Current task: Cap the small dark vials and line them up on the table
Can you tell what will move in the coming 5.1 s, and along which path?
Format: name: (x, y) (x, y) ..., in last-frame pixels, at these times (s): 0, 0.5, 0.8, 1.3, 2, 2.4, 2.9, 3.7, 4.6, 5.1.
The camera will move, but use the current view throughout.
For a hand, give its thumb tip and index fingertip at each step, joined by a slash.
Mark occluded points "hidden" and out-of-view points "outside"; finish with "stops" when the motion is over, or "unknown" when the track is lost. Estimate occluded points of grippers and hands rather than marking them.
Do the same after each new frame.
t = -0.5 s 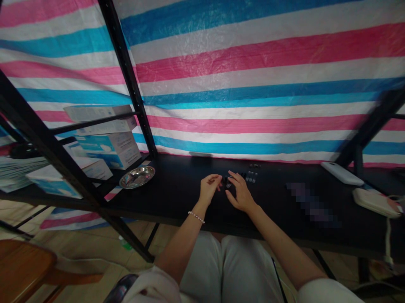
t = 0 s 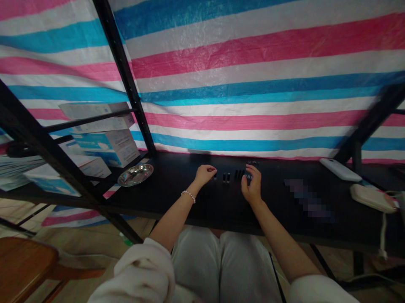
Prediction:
left hand: (217, 171)/(217, 171) (221, 173)/(220, 173) (220, 175)/(220, 174) (222, 182)/(219, 182) (222, 183)/(217, 173) (206, 171)/(205, 167) (207, 175)/(206, 171) (207, 175)/(206, 171) (206, 175)/(205, 171) (212, 176)/(214, 172)
right hand: (244, 177)/(246, 169) (246, 177)/(247, 170) (247, 177)/(247, 169) (249, 176)/(250, 169) (253, 175)/(258, 165) (253, 176)/(255, 168) (256, 176)/(256, 170) (249, 173)/(246, 169) (237, 176)/(235, 173) (238, 175)/(237, 172)

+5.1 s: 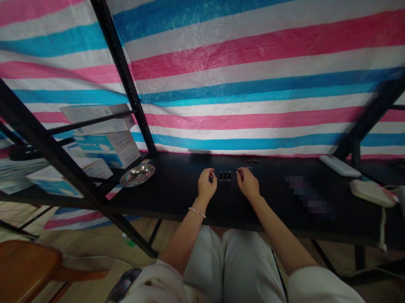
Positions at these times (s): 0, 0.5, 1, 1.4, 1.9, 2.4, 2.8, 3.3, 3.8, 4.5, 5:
small dark vial: (240, 173) (226, 176) (227, 178) (227, 179) (228, 179) (227, 180) (242, 182) stops
left hand: (213, 175)/(215, 171) (227, 181)/(230, 174) (227, 178)/(226, 175) (229, 180)/(229, 178) (229, 180)/(229, 178) (232, 183)/(232, 181) (246, 185)/(248, 183) (252, 184)/(251, 180) (252, 185)/(250, 183) stops
right hand: (238, 173)/(237, 170) (230, 181)/(227, 177) (229, 182)/(231, 172) (228, 183)/(228, 174) (228, 183)/(228, 174) (230, 183)/(229, 174) (250, 175)/(246, 169) (257, 171)/(252, 168) stops

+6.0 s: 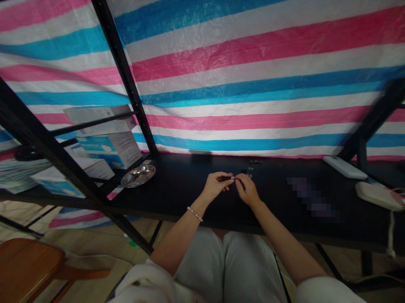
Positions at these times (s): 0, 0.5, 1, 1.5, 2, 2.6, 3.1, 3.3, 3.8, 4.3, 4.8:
small dark vial: (225, 178) (225, 180) (221, 177) (216, 177) stops
small clear cap: (233, 178) (232, 179) (228, 178) (222, 180) (217, 181) stops
left hand: (235, 181)/(233, 176) (234, 182)/(233, 177) (229, 179)/(227, 175) (219, 183)/(217, 182) (221, 183)/(218, 182) (204, 171)/(204, 168) stops
right hand: (237, 182)/(233, 181) (234, 185)/(230, 183) (235, 185)/(231, 182) (238, 180)/(239, 184) (240, 179)/(243, 187) (261, 171)/(258, 169) (258, 167)/(255, 164) (255, 169)/(253, 167) (253, 169)/(253, 169) (239, 174)/(242, 165) (240, 174)/(240, 172)

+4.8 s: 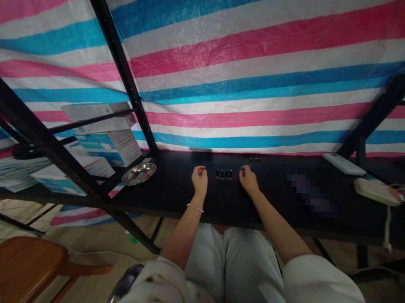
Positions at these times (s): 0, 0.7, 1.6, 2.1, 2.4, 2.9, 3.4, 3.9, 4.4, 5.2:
small dark vial: (242, 171) (224, 176) (227, 176) (227, 177) (225, 179) (224, 178) (226, 175) stops
left hand: (205, 170)/(204, 168) (227, 179)/(227, 175) (228, 178)/(228, 176) (230, 179)/(228, 178) (230, 180)/(228, 179) (231, 180)/(229, 179) (226, 175)/(225, 173) stops
right hand: (240, 171)/(240, 169) (228, 180)/(226, 175) (228, 181)/(229, 171) (231, 180)/(231, 169) (239, 177)/(237, 168) (242, 176)/(239, 168) (236, 176)/(236, 172) (232, 180)/(232, 171) (230, 181)/(231, 172) (224, 181)/(231, 168)

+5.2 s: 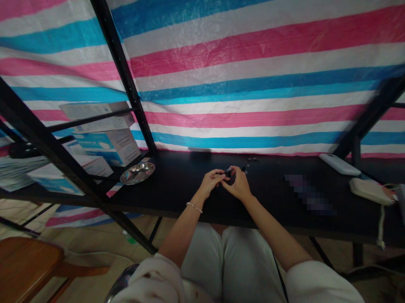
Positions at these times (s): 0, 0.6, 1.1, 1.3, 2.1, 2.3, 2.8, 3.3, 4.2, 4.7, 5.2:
small dark vial: (226, 175) (224, 174) (224, 174) (225, 175) (226, 175) (226, 175) (226, 175) (222, 174) (210, 172) stops
left hand: (225, 176)/(224, 173) (221, 171)/(223, 175) (222, 173)/(223, 177) (224, 175)/(224, 177) (224, 175)/(225, 176) (225, 175)/(225, 177) (225, 176)/(225, 176) (222, 172)/(222, 173) (211, 170)/(210, 170) (214, 177)/(210, 178) (207, 170)/(203, 167)
right hand: (223, 181)/(229, 168) (223, 180)/(231, 166) (224, 179)/(231, 165) (224, 179)/(231, 165) (225, 178)/(231, 166) (225, 178)/(231, 165) (225, 178)/(231, 165) (226, 178)/(231, 165) (237, 174)/(233, 170) (238, 173)/(234, 170) (250, 168)/(256, 162)

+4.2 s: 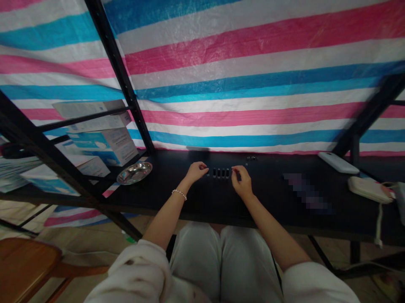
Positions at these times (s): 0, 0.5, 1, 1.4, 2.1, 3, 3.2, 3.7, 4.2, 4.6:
small dark vial: hidden hidden (242, 170) (242, 169) (242, 170) (214, 176) (215, 176) (211, 175) (213, 174) (215, 175)
left hand: (209, 170)/(208, 169) (212, 176)/(208, 177) (205, 169)/(201, 166) (199, 166)/(197, 166) (203, 168)/(201, 167) (219, 178)/(220, 173) (219, 178)/(219, 173) (217, 174)/(216, 171) (217, 173)/(215, 171) (220, 176)/(218, 174)
right hand: (235, 173)/(231, 169) (236, 173)/(232, 169) (248, 167)/(254, 160) (240, 168)/(250, 163) (241, 169)/(242, 167) (226, 177)/(217, 171) (226, 177)/(217, 171) (231, 173)/(226, 165) (231, 174)/(225, 166) (230, 176)/(224, 167)

